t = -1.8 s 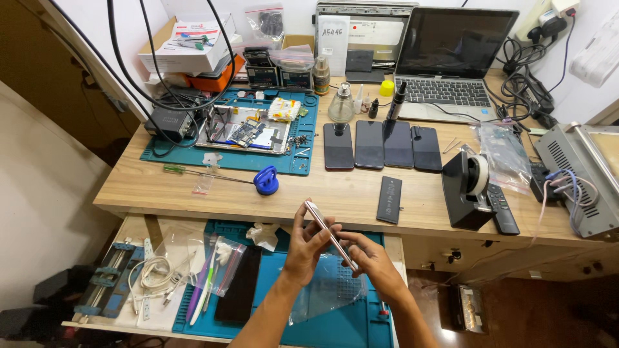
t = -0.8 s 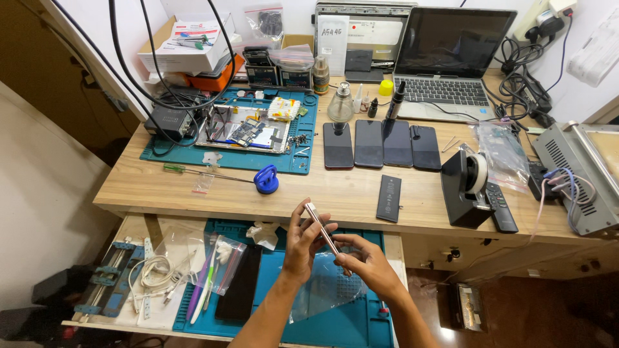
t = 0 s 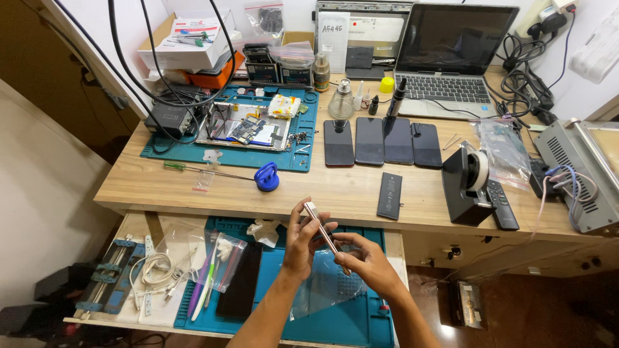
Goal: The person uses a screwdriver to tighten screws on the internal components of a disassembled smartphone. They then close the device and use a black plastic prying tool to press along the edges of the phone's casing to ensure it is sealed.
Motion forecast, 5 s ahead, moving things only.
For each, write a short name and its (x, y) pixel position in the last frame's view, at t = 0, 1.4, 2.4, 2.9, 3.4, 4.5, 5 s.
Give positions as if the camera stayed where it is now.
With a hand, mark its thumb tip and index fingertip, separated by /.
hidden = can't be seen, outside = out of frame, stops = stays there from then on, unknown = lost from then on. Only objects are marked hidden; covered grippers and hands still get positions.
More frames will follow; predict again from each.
left hand: (317, 221)/(310, 199) (308, 217)/(309, 202) stops

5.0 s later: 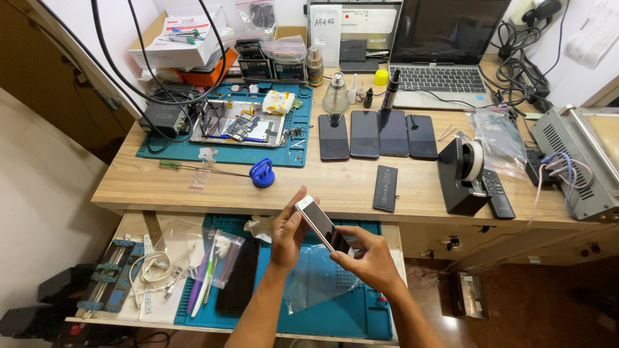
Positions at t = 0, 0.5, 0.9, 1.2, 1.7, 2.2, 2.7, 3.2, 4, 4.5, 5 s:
white and rose-gold smartphone: (323, 227) (312, 223) (319, 228) (324, 234) (324, 235) (324, 236) (332, 242) (331, 241) (324, 231) (331, 226) (333, 226)
left hand: (299, 213)/(302, 190) (307, 209)/(317, 206) (316, 213)/(322, 205) (326, 219)/(324, 201) (325, 220)/(316, 194) (324, 220)/(332, 201) (334, 227)/(325, 197) (333, 226)/(321, 195) (316, 217)/(314, 198) (328, 237)/(333, 201) (330, 239)/(330, 201)
right hand: (332, 255)/(334, 230) (324, 255)/(333, 223) (330, 253)/(332, 229) (337, 247)/(337, 222) (335, 249)/(337, 228) (335, 255)/(333, 236) (348, 240)/(348, 220) (347, 240)/(347, 218) (322, 253)/(338, 212) (324, 256)/(338, 209) (330, 257)/(337, 212)

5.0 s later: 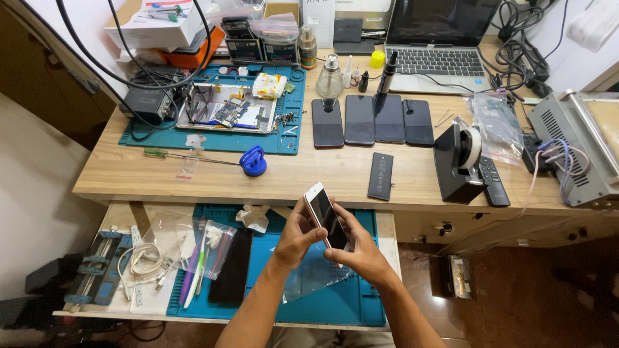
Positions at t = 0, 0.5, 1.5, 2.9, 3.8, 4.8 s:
white and rose-gold smartphone: (328, 218) (336, 209) (330, 198) (330, 185) stops
flat black phone battery: (380, 176) (380, 176) (380, 176) (380, 176) (378, 189) (338, 223)
left hand: (325, 232)/(324, 192) (329, 215)/(337, 198) (338, 223)/(313, 187) (336, 218)/(315, 188) (320, 213)/(313, 200) (330, 217)/(332, 223)
right hand: (324, 250)/(331, 203) (335, 230)/(352, 196) (337, 231)/(349, 195) (344, 218)/(348, 204) (387, 200)/(387, 191) (348, 220)/(352, 228)

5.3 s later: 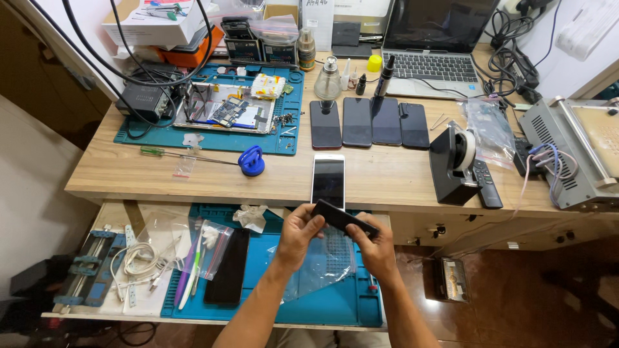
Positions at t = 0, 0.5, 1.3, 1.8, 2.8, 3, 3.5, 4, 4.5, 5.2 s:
white and rose-gold smartphone: (328, 183) (328, 183) (328, 183) (329, 185) (342, 211) (328, 214) (322, 213) stops
flat black phone battery: (344, 220) (323, 218) (368, 192) (367, 187) stops
left hand: (323, 215)/(325, 210) (313, 210)/(314, 218) (309, 206)/(309, 211) (314, 208)/(318, 205) (333, 225)/(325, 195) (335, 228)/(322, 200) (331, 227)/(325, 201) stops
right hand: (345, 223)/(346, 231) (370, 219)/(361, 198) (373, 205)/(374, 199) (372, 205)/(385, 198) (347, 226)/(344, 211) (332, 233)/(333, 213) (330, 238)/(326, 209) (332, 234)/(326, 206) stops

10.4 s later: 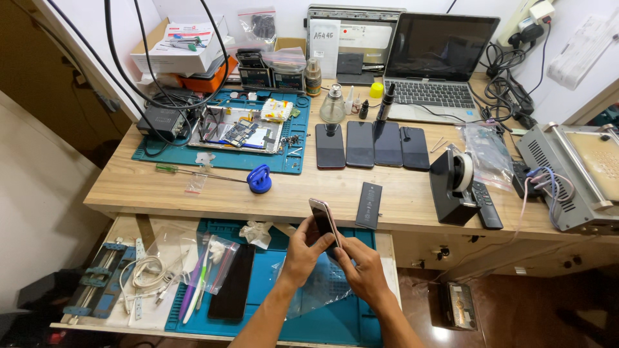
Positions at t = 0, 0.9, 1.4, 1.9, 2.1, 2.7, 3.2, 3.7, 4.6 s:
white and rose-gold smartphone: (326, 228) (327, 235) (317, 245) (324, 257) (328, 261) (327, 258) (327, 241) (327, 246) (331, 247)
left hand: (333, 234)/(329, 216) (319, 231)/(320, 219) (307, 232)/(311, 227) (324, 241)/(327, 239) (328, 243)/(333, 242) (324, 235)/(327, 235) (313, 241)/(322, 209) (325, 248)/(329, 220) (328, 248)/(329, 219)
right hand: (336, 249)/(331, 232) (343, 247)/(333, 243) (333, 253)/(324, 249) (344, 250)/(338, 236) (344, 246)/(338, 245) (342, 245)/(338, 232) (320, 265)/(332, 226) (326, 266)/(329, 233) (327, 269)/(331, 236)

